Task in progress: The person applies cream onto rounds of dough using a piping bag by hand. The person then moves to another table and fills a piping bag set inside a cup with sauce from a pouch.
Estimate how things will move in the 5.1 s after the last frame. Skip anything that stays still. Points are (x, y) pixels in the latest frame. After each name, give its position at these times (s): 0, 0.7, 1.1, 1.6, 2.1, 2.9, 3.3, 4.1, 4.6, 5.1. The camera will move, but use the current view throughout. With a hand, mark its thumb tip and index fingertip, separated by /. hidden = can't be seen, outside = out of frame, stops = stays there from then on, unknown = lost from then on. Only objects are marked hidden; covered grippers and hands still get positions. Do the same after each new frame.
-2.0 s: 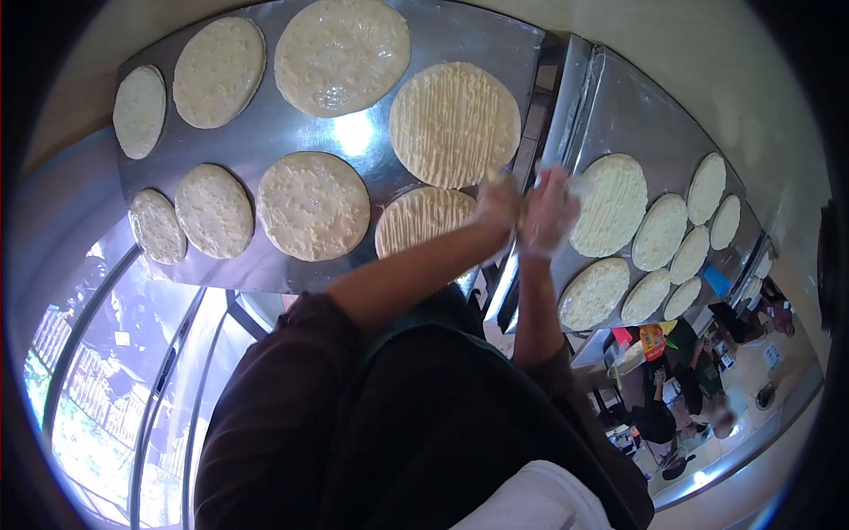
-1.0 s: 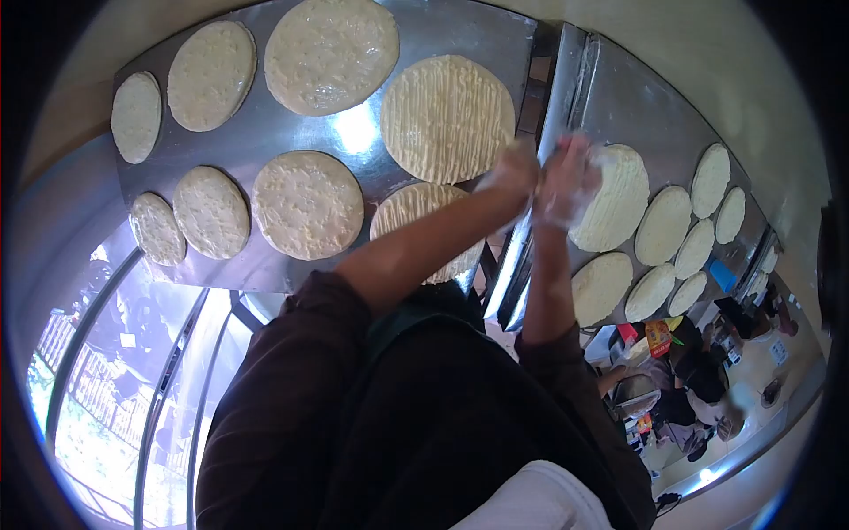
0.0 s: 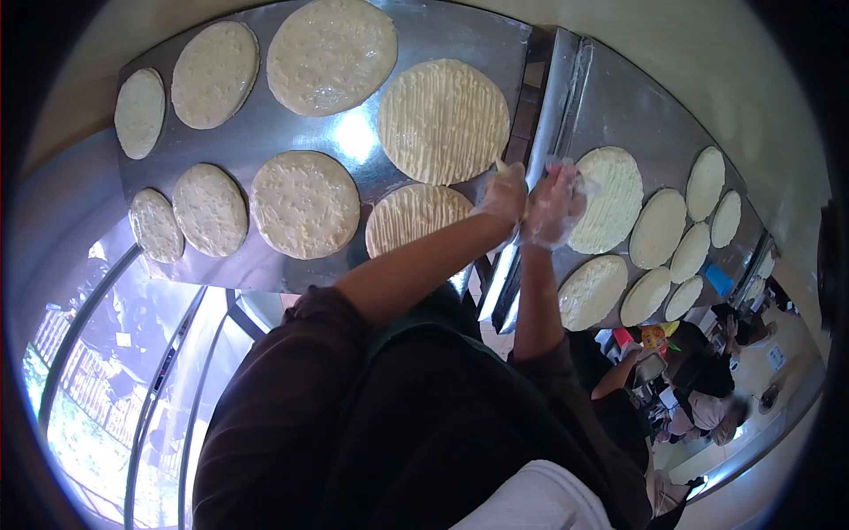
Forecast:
clear plastic piping bag: (525, 193) (471, 217) (441, 320) (370, 449) (288, 383) (248, 243) (259, 227) (255, 213) (281, 246) (290, 274)
left hand: (524, 168)/(519, 181) (486, 203)/(487, 193) (475, 311)/(479, 285) (346, 398)/(375, 403) (284, 337)/(309, 334) (249, 217)/(273, 218) (273, 229)/(290, 232) (265, 212)/(284, 218) (299, 244)/(297, 235) (296, 256)/(311, 252)
right hand: (570, 165)/(555, 166) (499, 172)/(484, 178) (467, 319)/(459, 292) (362, 500)/(354, 484) (267, 435)/(256, 417) (227, 237)/(227, 235) (231, 225)/(232, 226) (233, 214)/(235, 217) (258, 234)/(260, 238) (279, 262)/(277, 268)

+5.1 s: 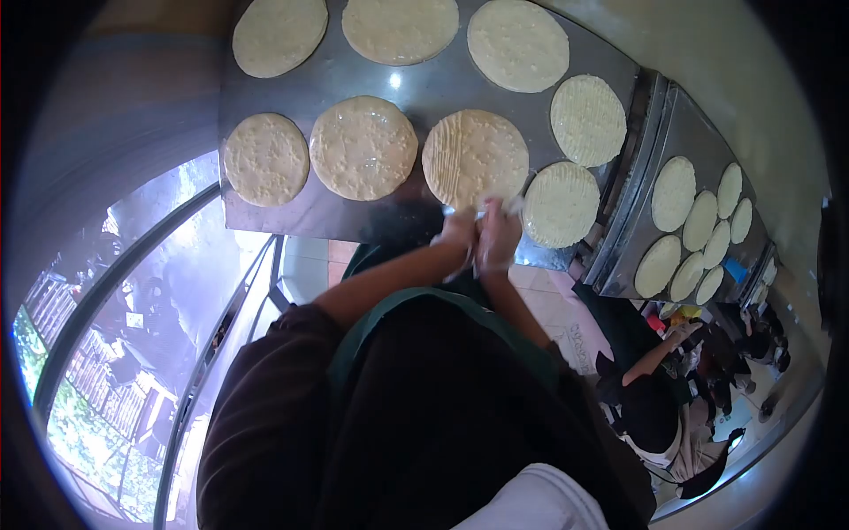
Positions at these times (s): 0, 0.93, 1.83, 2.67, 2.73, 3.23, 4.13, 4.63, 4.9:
clear plastic piping bag: (479, 216) (487, 225) (496, 225) (506, 216) (501, 223) (511, 217) (524, 207) (534, 211) (533, 210)
left hand: (473, 203)/(483, 204) (486, 209)/(492, 212) (496, 224)/(493, 222) (505, 218)/(500, 217) (504, 223)/(498, 222) (506, 207)/(510, 213) (522, 206)/(517, 205) (528, 207)/(539, 214) (528, 203)/(540, 213)
right hand: (498, 196)/(489, 203) (507, 200)/(498, 205) (518, 207)/(508, 212) (526, 197)/(516, 201) (525, 202)/(514, 209) (529, 201)/(520, 204) (538, 198)/(532, 199) (558, 198)/(546, 199) (562, 197)/(550, 196)

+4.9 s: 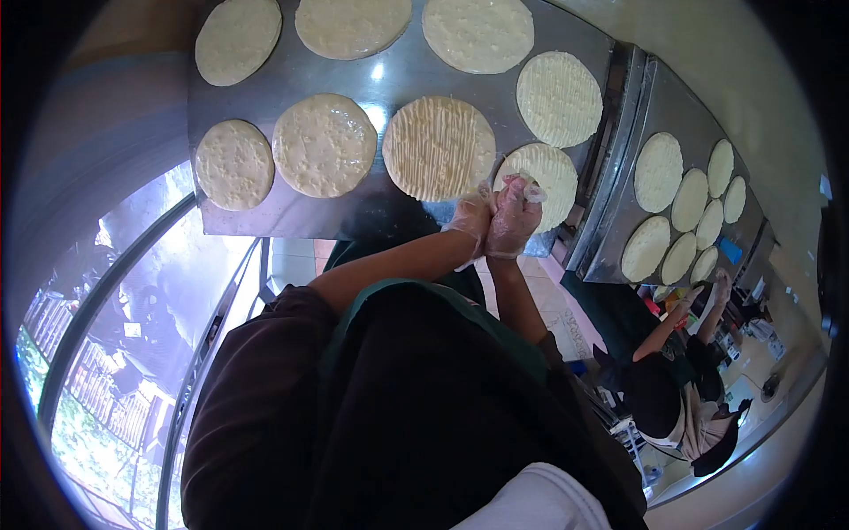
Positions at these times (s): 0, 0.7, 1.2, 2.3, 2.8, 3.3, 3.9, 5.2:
clear plastic piping bag: (495, 196) (509, 165) (515, 159) (507, 201) (495, 185) (467, 292) (531, 412) (590, 399)
left hand: (492, 188)/(506, 199) (500, 163)/(500, 170) (509, 167)/(500, 166) (501, 195)/(491, 191) (494, 188)/(489, 192) (448, 222)/(447, 225) (526, 429)/(522, 409) (571, 420)/(573, 378)
right hand: (521, 181)/(509, 181) (533, 150)/(524, 154) (539, 146)/(527, 149) (533, 176)/(523, 181) (514, 168)/(504, 171) (520, 347)/(510, 340) (552, 409)/(543, 395) (618, 403)/(607, 393)

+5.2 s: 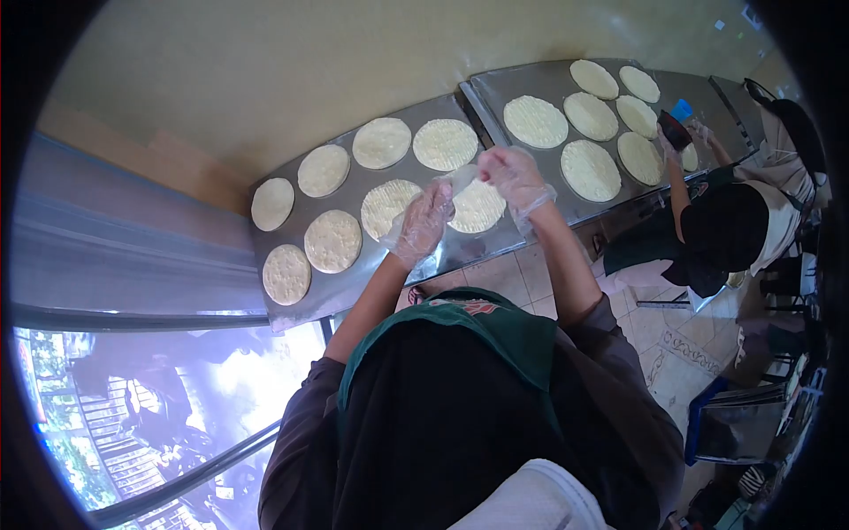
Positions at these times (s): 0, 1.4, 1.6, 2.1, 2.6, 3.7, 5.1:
clear plastic piping bag: (460, 179) (581, 244) (628, 251) (693, 291) (720, 376) (774, 333) (795, 253)
left hand: (445, 190)/(450, 188) (577, 246)/(576, 247) (607, 252)/(599, 252) (675, 279)/(662, 298) (711, 365)/(697, 367) (766, 328)/(762, 327) (782, 237)/(780, 238)
right hand: (483, 160)/(484, 173) (592, 255)/(597, 264) (647, 263)/(651, 277) (713, 307)/(711, 299) (727, 386)/(724, 387) (780, 340)/(781, 340) (797, 258)/(797, 258)

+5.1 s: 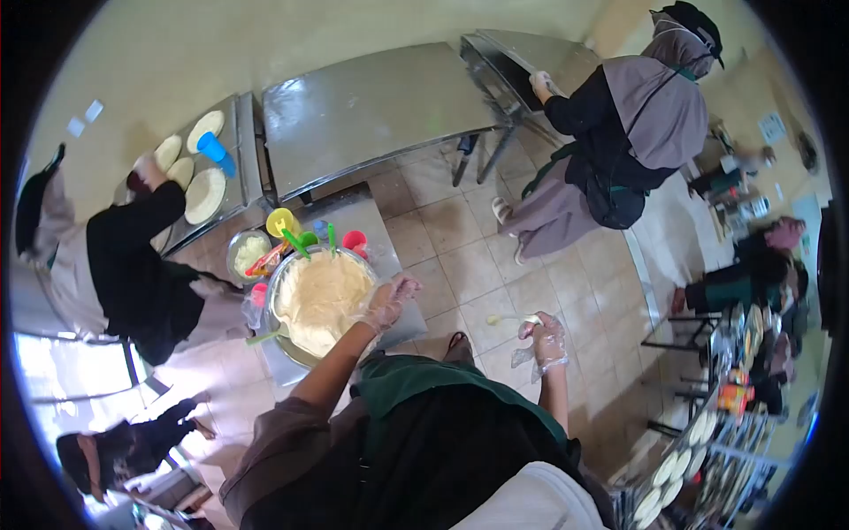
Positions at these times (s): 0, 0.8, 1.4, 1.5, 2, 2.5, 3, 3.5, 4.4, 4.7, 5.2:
clear plastic piping bag: (517, 319) (519, 197) (443, 94) (440, 88) (350, 56) (330, 106) (334, 107) (335, 109) (337, 116) (332, 113) (335, 136)
blue plastic cup: (216, 152) (216, 152) (205, 145) (214, 140) (325, 132) (328, 133) (330, 120) stops
left hand: (414, 286)/(416, 288) (288, 154)/(281, 158) (218, 138)/(209, 139) (223, 134)/(219, 135) (332, 130)/(329, 132) (337, 136)/(334, 136) (338, 96)/(331, 104) (328, 113)/(329, 120) (325, 113)/(322, 119) (327, 116)/(324, 116) (329, 144)/(321, 148)
right hand: (535, 330)/(528, 331) (540, 194)/(537, 195) (459, 94)/(455, 95) (448, 86)/(445, 88) (369, 49)/(365, 52) (338, 97)/(338, 99) (332, 107)/(331, 112) (333, 96)/(331, 95) (341, 109)/(336, 105) (337, 104)/(329, 105) (344, 127)/(333, 128)

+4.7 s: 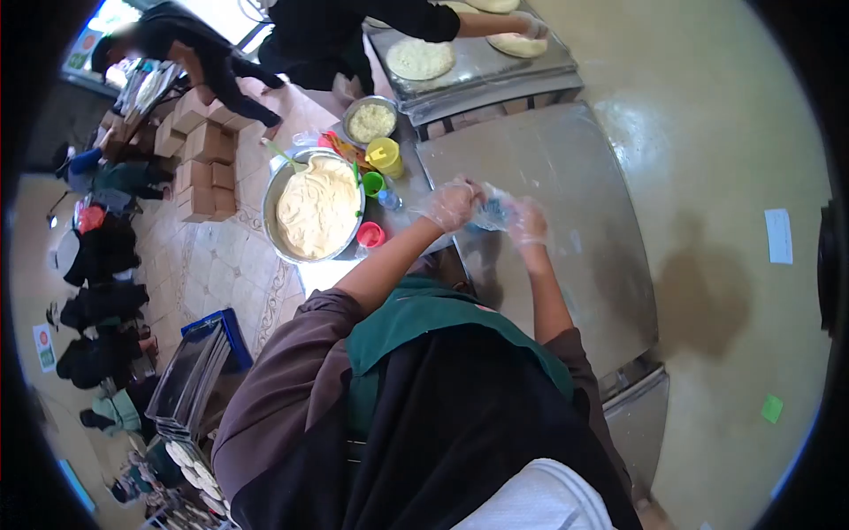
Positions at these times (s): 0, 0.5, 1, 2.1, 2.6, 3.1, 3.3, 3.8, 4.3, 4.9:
clear plastic piping bag: (491, 208) (484, 211) (475, 211) (468, 201) stops
orange and red sauce pouch: (344, 148) (344, 148) (344, 148) (337, 133) (358, 90) (490, 130) (517, 142) (548, 204) (540, 215) (528, 217)
left hand: (476, 203)/(479, 198) (465, 205)/(464, 194) (456, 198)/(448, 194) (322, 117)/(324, 129) (343, 92)/(362, 59) (471, 162)/(489, 145) (490, 168)/(506, 157) (523, 266)/(534, 197) (510, 270)/(516, 221) (510, 258)/(506, 206)
right hand: (510, 213)/(510, 202) (497, 221)/(501, 205) (488, 226)/(493, 212) (516, 237)/(519, 227) (429, 172)/(435, 115) (475, 208)/(487, 176) (462, 238)/(478, 194) (480, 245)/(505, 207) (491, 290)/(500, 267) (564, 195)/(555, 201)

